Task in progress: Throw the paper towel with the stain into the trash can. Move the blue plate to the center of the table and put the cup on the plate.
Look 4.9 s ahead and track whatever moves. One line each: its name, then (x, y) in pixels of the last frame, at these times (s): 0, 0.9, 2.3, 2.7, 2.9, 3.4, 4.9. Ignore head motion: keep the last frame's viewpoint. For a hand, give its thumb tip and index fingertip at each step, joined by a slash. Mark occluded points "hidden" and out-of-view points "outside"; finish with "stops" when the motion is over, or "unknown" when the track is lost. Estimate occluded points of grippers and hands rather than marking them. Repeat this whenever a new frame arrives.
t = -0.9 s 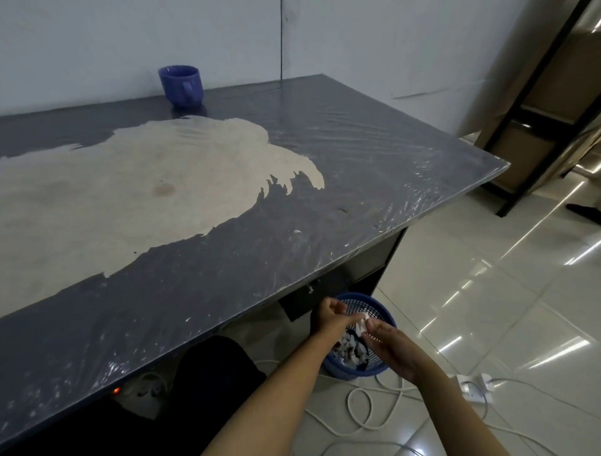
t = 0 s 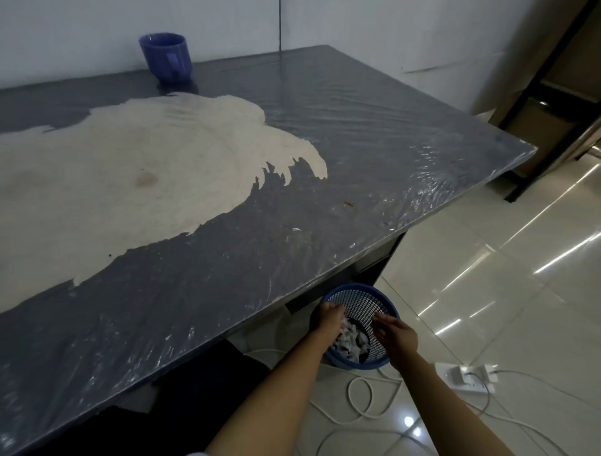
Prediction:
blue plate: hidden hidden outside outside outside outside (30, 190)
left hand: (341, 308)/(344, 312) (416, 170)/(427, 187) outside outside outside outside outside
right hand: (379, 325)/(375, 320) (478, 172)/(441, 182) outside outside outside outside (114, 124)/(123, 138)

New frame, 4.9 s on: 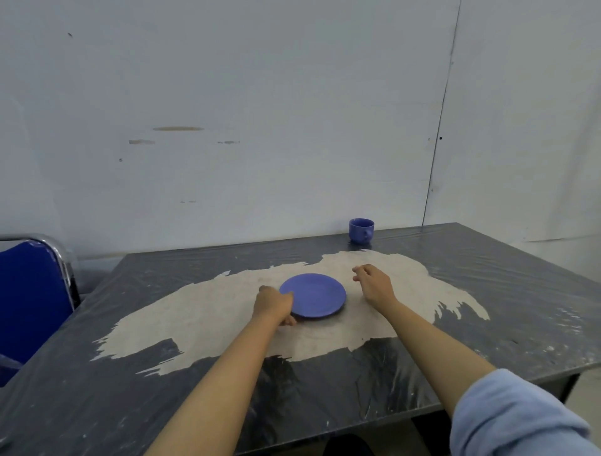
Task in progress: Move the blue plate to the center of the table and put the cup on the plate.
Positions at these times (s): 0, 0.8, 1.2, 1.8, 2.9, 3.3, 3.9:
blue cup: (362, 230) (362, 230) (361, 230) (361, 229) (313, 278) (313, 282) (312, 283)
left hand: (288, 296)/(271, 298) (355, 258)/(337, 249) (355, 259)/(341, 249) (342, 247)/(330, 247) (287, 296)/(276, 293) (282, 309)/(273, 304) (282, 304)/(274, 304)
right hand: (359, 268)/(355, 274) (377, 246)/(377, 248) (365, 231)/(368, 237) (368, 230)/(366, 237) (324, 279)/(322, 287) (320, 287)/(319, 295) (314, 286)/(327, 292)

